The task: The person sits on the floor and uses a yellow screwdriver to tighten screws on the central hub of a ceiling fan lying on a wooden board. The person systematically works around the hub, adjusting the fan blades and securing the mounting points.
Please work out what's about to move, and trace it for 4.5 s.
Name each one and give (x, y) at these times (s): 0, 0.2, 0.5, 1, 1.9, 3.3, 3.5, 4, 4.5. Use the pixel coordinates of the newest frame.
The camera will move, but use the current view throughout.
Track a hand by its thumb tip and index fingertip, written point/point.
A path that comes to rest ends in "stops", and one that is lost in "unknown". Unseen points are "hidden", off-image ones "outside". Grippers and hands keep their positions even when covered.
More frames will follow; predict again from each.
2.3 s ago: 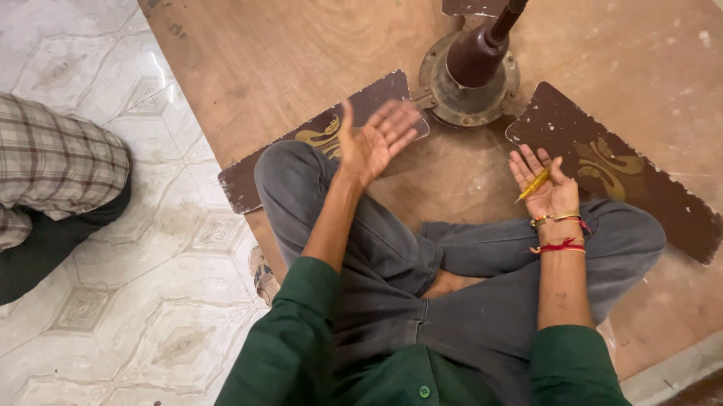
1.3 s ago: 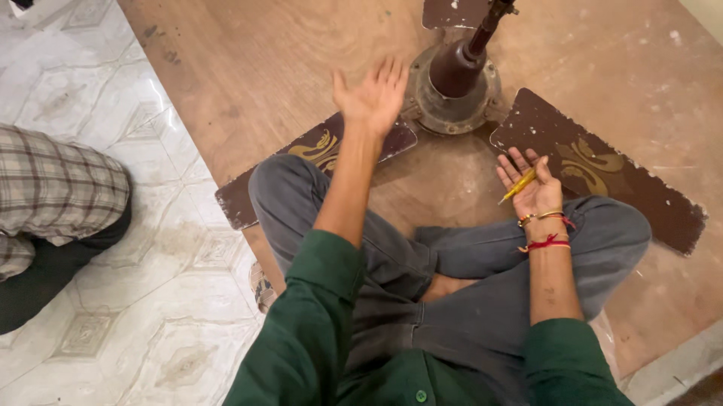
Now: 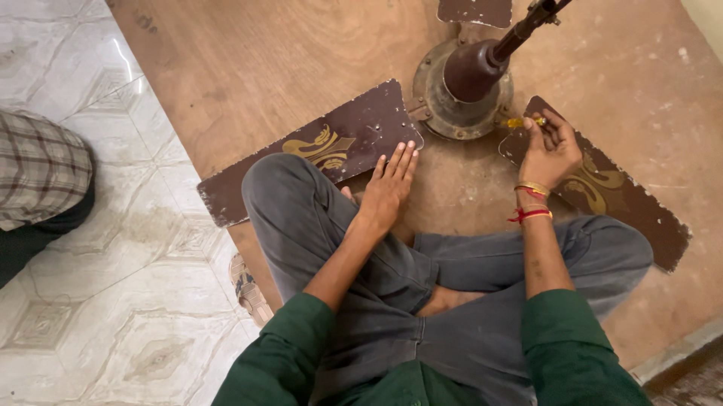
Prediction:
yellow screwdriver: (521, 122) (523, 120) (521, 118) (522, 125) (517, 113) (503, 112) (544, 90) (540, 99) (530, 99)
right hand: (530, 121)/(546, 112) (532, 121)/(549, 109) (531, 119)/(545, 107) (532, 131)/(543, 117) (532, 102)/(534, 101) (508, 100)/(524, 98) (546, 96)/(558, 84) (553, 92)/(568, 81) (542, 87)/(552, 88)

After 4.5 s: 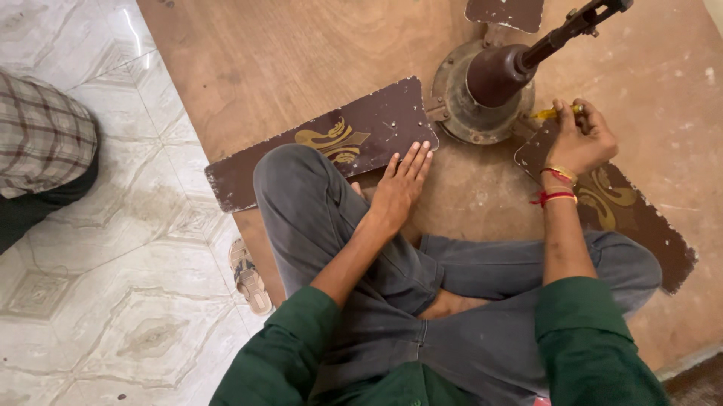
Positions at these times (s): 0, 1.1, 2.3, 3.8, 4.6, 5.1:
right hand: (565, 102)/(575, 104) (565, 100)/(568, 102) (568, 114)/(569, 110) (569, 113)/(570, 109) (563, 104)/(559, 102) (552, 105)/(556, 87)

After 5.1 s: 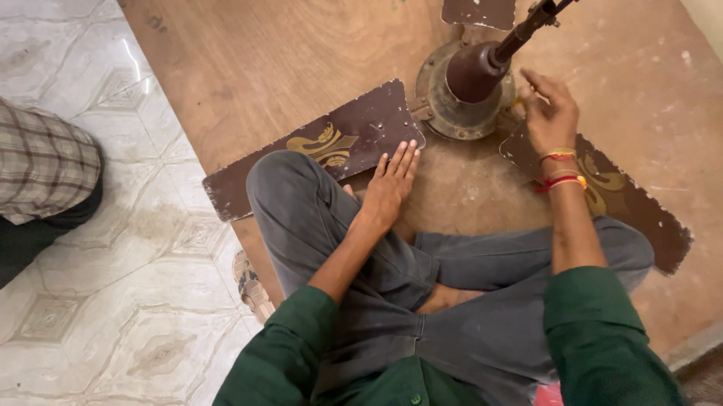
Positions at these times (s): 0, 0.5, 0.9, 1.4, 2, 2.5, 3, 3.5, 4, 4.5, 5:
yellow screwdriver: (520, 101) (524, 96) (529, 98) (523, 98) (531, 99) (525, 122) (524, 118) (519, 112) stops
right hand: (528, 91)/(530, 73) (535, 90)/(533, 73) (540, 94)/(550, 71) (535, 97)/(532, 77) (545, 99)/(551, 72) (534, 119)/(549, 115) (531, 109)/(548, 118) (527, 118)/(532, 88) (523, 114)/(525, 90) (517, 109)/(521, 92) (522, 113)/(525, 86)

